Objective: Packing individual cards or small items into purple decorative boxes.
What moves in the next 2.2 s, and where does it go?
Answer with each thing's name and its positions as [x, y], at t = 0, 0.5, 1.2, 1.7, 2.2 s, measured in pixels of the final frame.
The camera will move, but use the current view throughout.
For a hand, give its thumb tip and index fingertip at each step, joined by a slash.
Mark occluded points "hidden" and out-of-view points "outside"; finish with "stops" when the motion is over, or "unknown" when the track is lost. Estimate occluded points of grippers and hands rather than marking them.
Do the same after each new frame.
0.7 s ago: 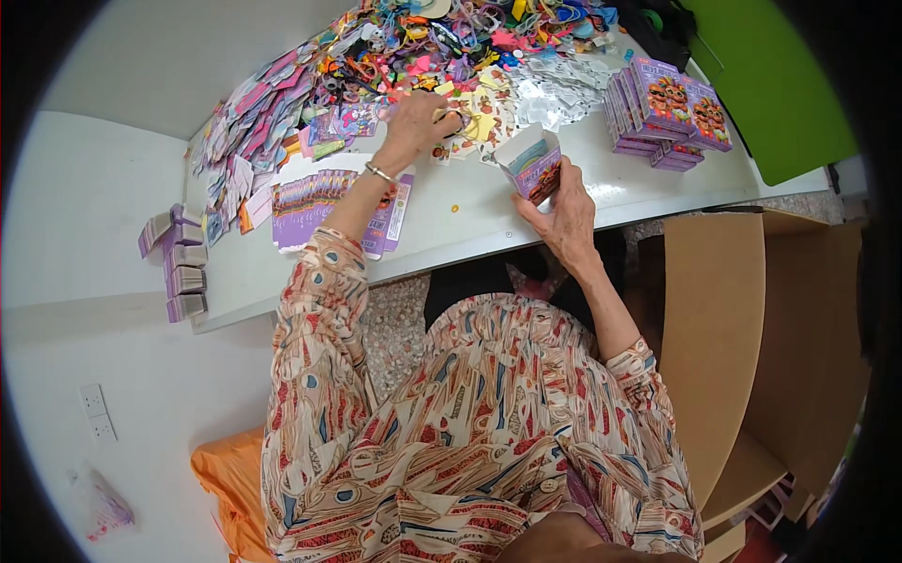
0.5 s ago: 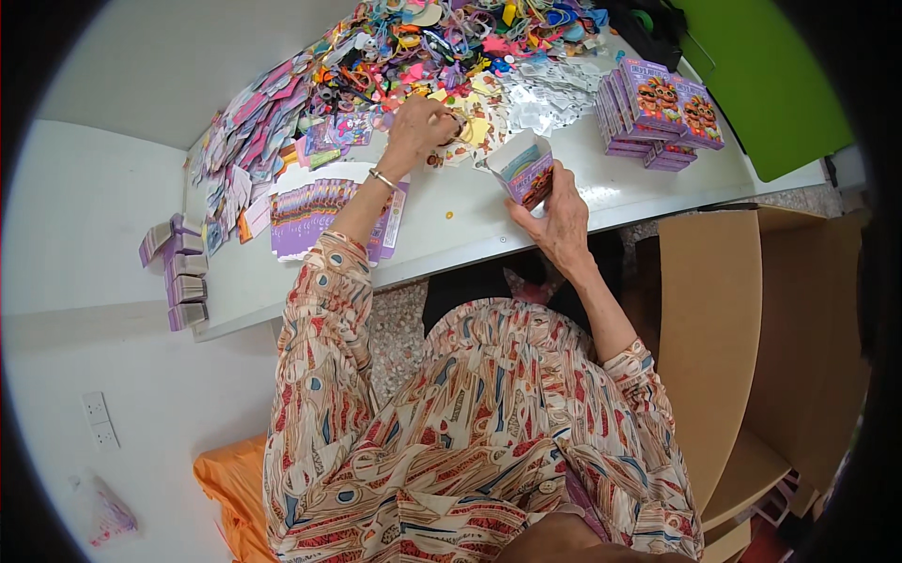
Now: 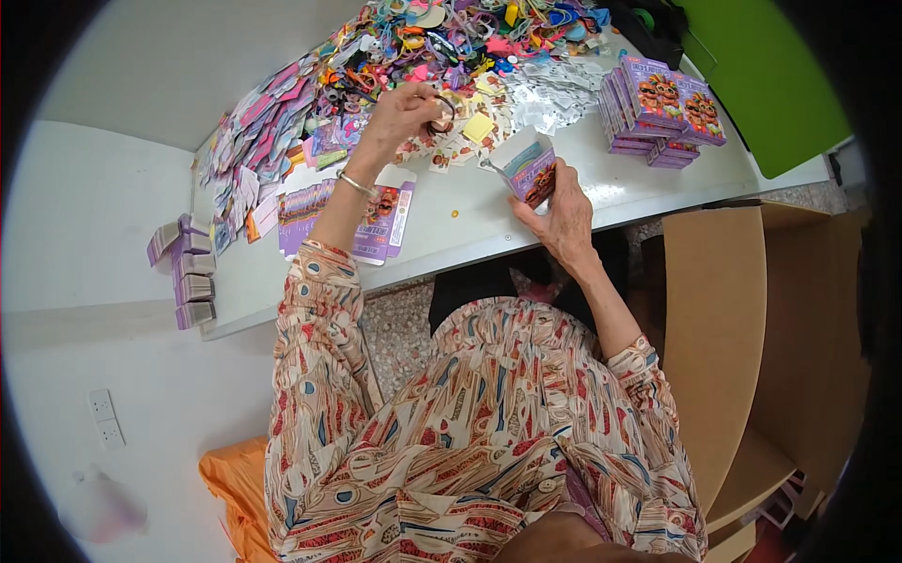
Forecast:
black hair tie with round charm: [441, 115] [458, 152] stops
left hand: [442, 105]/[440, 97] [426, 91]/[432, 84] [395, 139]/[388, 139] [384, 148]/[384, 147] [393, 161]/[384, 155]

